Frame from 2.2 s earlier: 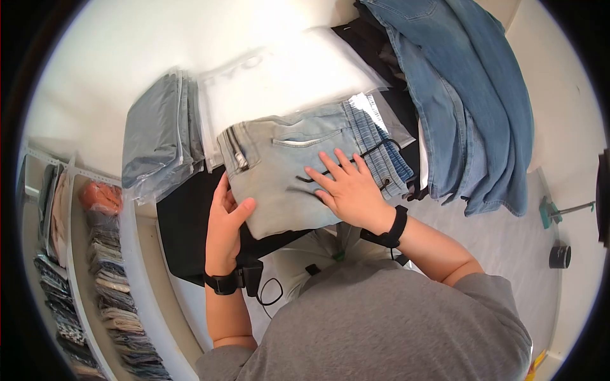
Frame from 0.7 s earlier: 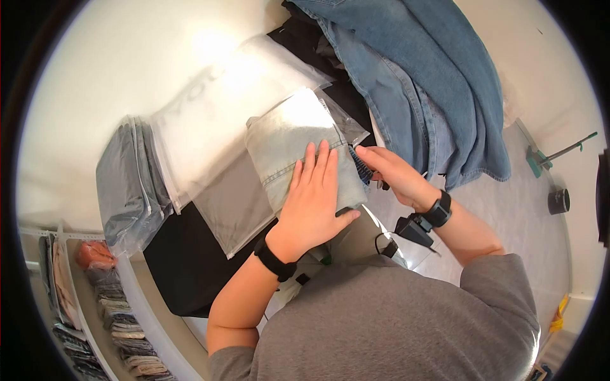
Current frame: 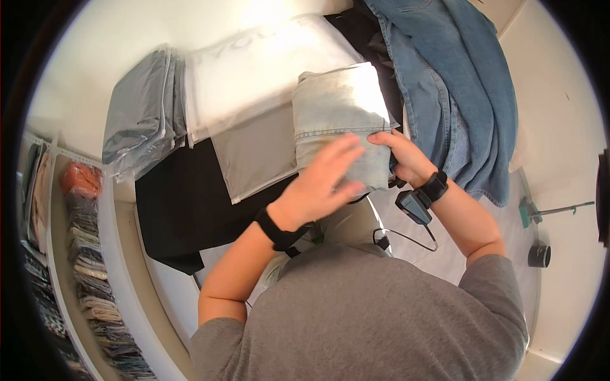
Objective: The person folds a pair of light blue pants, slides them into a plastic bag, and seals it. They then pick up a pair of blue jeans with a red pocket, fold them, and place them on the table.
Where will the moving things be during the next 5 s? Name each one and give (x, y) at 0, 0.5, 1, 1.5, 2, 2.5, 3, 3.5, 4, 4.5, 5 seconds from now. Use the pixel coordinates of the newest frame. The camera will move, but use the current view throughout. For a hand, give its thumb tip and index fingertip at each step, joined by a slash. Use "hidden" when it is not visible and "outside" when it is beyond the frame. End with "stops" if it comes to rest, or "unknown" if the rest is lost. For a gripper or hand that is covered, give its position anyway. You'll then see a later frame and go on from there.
light blue drawstring pants: (341, 126) (438, 135) (371, 165) (337, 177) (319, 116) (302, 68) (284, 66) (299, 80) (296, 96) (292, 80) (277, 67)
clear plastic zip bag: (267, 148) (297, 132) (279, 135) (291, 94) (309, 80) (303, 73) (306, 75) (301, 98) (306, 108) (307, 105) (297, 101)
left hand: (358, 193)/(357, 154) (264, 179)/(266, 175) (243, 157)/(268, 126) (245, 153)/(281, 102) (300, 144)/(352, 107) (291, 172)/(339, 142) (298, 179)/(336, 149) (293, 178)/(327, 147) (296, 201)/(324, 175) (283, 203)/(304, 175) (287, 201)/(307, 173)
right hand: (370, 140)/(360, 138) (463, 173)/(454, 148) (412, 198)/(413, 157) (373, 186)/(367, 161) (346, 114)/(344, 100) (317, 61)/(338, 47) (301, 52)/(318, 39) (326, 57)/(344, 47) (280, 147)/(258, 115) (299, 119)/(281, 89) (300, 95)/(278, 76)

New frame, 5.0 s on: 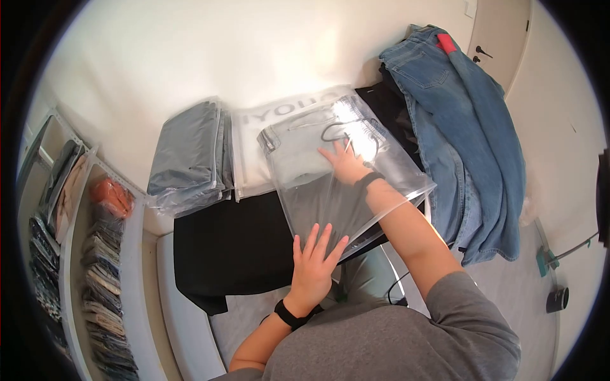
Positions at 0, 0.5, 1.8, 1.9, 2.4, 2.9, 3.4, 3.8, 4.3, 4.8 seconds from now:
light blue drawstring pants: (319, 141) (318, 134) (323, 139) (323, 136) (328, 143) (317, 141) (317, 138) (307, 151) (311, 170) (311, 172)
clear plastic zip bag: (338, 176) (338, 172) (338, 185) (339, 182) (339, 189) (330, 185) (331, 179) (322, 191) (324, 213) (318, 210)
left hand: (326, 260)/(345, 238) (328, 261)/(346, 243) (281, 236)/(286, 241) (292, 240)/(294, 248) (262, 248)/(264, 255) (261, 158)/(261, 174) (270, 159)/(270, 164) (253, 171)/(255, 172) (250, 257)/(256, 265) (258, 244)/(269, 222)
right hand: (338, 169)/(320, 150) (327, 159)/(315, 139) (415, 173)/(420, 175) (415, 185)/(421, 188) (429, 227)/(435, 236) (373, 137)/(380, 150) (368, 146)/(371, 152) (379, 158)/(372, 155) (412, 223)/(411, 226) (391, 208)/(381, 192)

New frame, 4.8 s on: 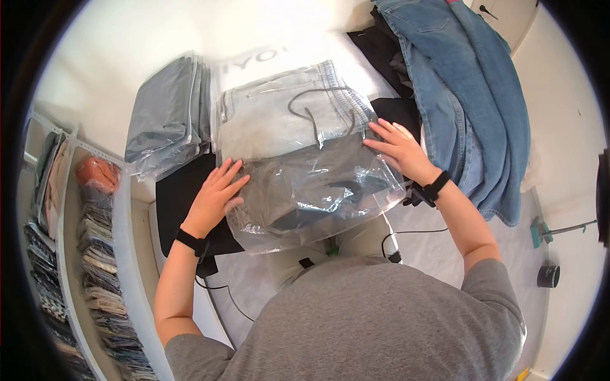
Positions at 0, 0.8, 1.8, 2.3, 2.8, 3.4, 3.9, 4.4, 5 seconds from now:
light blue drawstring pants: (291, 114) (296, 130) (301, 129) (305, 152) (299, 150) (298, 144) stops
clear plastic zip bag: (300, 157) (303, 167) (301, 131) (305, 152) (299, 150) (298, 142) stops
left hand: (237, 199)/(246, 174) (218, 203)/(227, 206) (212, 183)/(222, 188) (220, 193)/(230, 198) (222, 177)/(231, 182) (281, 182)/(282, 150) (279, 188)/(277, 154) (266, 183)/(269, 153) (264, 167)/(274, 135)
right hand: (384, 154)/(371, 136) (407, 141)/(395, 142) (396, 133)/(389, 134) (407, 127)/(398, 141) (388, 123)/(388, 125) (317, 169)/(307, 145) (344, 160)/(334, 134) (352, 155)/(338, 130) (346, 137)/(323, 122)

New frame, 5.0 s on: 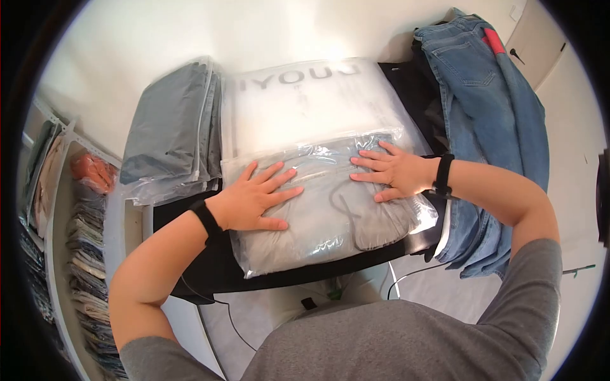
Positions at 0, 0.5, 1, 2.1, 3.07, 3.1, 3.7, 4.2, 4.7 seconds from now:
light blue drawstring pants: (324, 202) (329, 201) (338, 199) (321, 207) (305, 206) (306, 206) (327, 196) (336, 210) (330, 201)
clear plastic zip bag: (324, 200) (329, 199) (338, 198) (321, 205) (305, 202) (306, 203) (327, 194) (336, 210) (327, 201)
left hand: (285, 227)/(298, 190) (285, 226)/(298, 187) (302, 262)/(303, 221) (207, 175)/(211, 183) (218, 156)/(220, 160) (217, 154)/(220, 159) (214, 156)/(218, 160) (241, 236)/(233, 209) (262, 264)/(266, 233)
right hand: (378, 201)/(354, 178) (375, 199)/(353, 176) (340, 238)/(336, 212) (337, 168)/(339, 151) (231, 155)/(232, 153) (233, 155)/(235, 152) (388, 125)/(387, 121) (416, 198)/(405, 179) (407, 235)/(413, 199)

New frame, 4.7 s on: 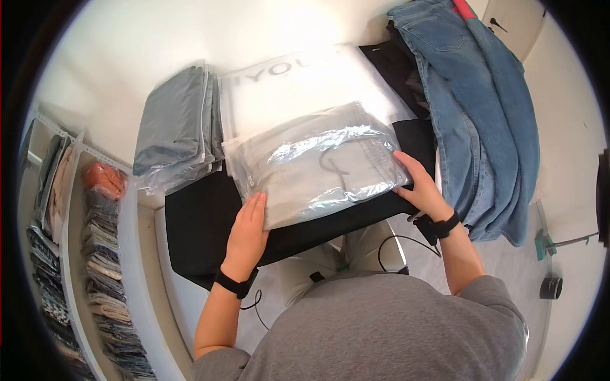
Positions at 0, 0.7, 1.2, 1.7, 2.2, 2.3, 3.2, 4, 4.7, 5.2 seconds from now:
light blue drawstring pants: (319, 164) (301, 138) (313, 152) (321, 183) (322, 185) (321, 187) (323, 195) (156, 115) (158, 118) (162, 116)
clear plastic zip bag: (316, 164) (301, 138) (313, 152) (321, 183) (322, 185) (321, 187) (323, 195) (156, 115) (158, 118) (162, 116)
left hand: (264, 228)/(264, 195) (226, 193)/(213, 142) (201, 164)/(214, 161) (249, 220)/(248, 220) (252, 220)/(253, 223) (247, 223)/(245, 231) (268, 230)/(264, 205) (145, 149)/(144, 149) (150, 154)/(155, 158) (235, 148)/(232, 166)
right hand: (397, 191)/(396, 154) (384, 120)/(378, 98) (418, 112)/(406, 114) (402, 177)/(399, 182) (397, 202)/(402, 190) (400, 211)/(405, 196) (416, 187)/(416, 174) (204, 79)/(211, 58) (370, 166)/(361, 163) (373, 167)/(363, 165)

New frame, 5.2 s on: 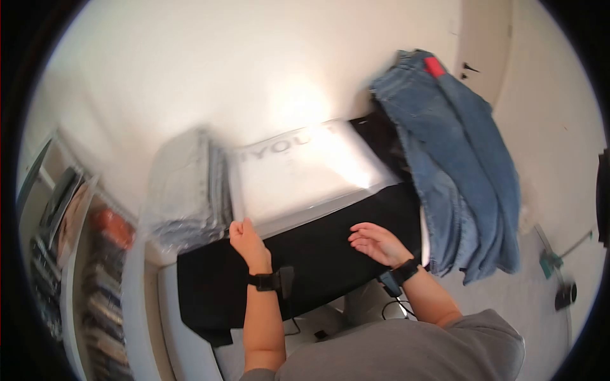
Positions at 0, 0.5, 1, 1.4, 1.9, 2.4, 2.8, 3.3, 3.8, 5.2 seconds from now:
blue jeans with red pocket: (457, 148) (457, 148) (465, 150) (467, 152) (455, 194) (447, 191) (446, 197) (501, 258) (520, 315) (524, 315)
left hand: (246, 218)/(244, 233) (273, 219)/(268, 232) (275, 219)/(269, 232) (276, 219)/(270, 230) (321, 224)/(311, 234) (386, 230)/(385, 232) (389, 232)/(382, 226) (443, 243)/(447, 225) (526, 268)/(524, 253) (536, 257)/(529, 239)
right hand: (364, 231)/(355, 229) (420, 138)/(409, 143) (447, 138)/(441, 136) (531, 144)/(522, 147) (476, 251)/(464, 263) (394, 122)/(401, 118) (414, 120)/(420, 115) (575, 234)/(572, 212) (571, 320)/(568, 307) (569, 316)/(566, 308)

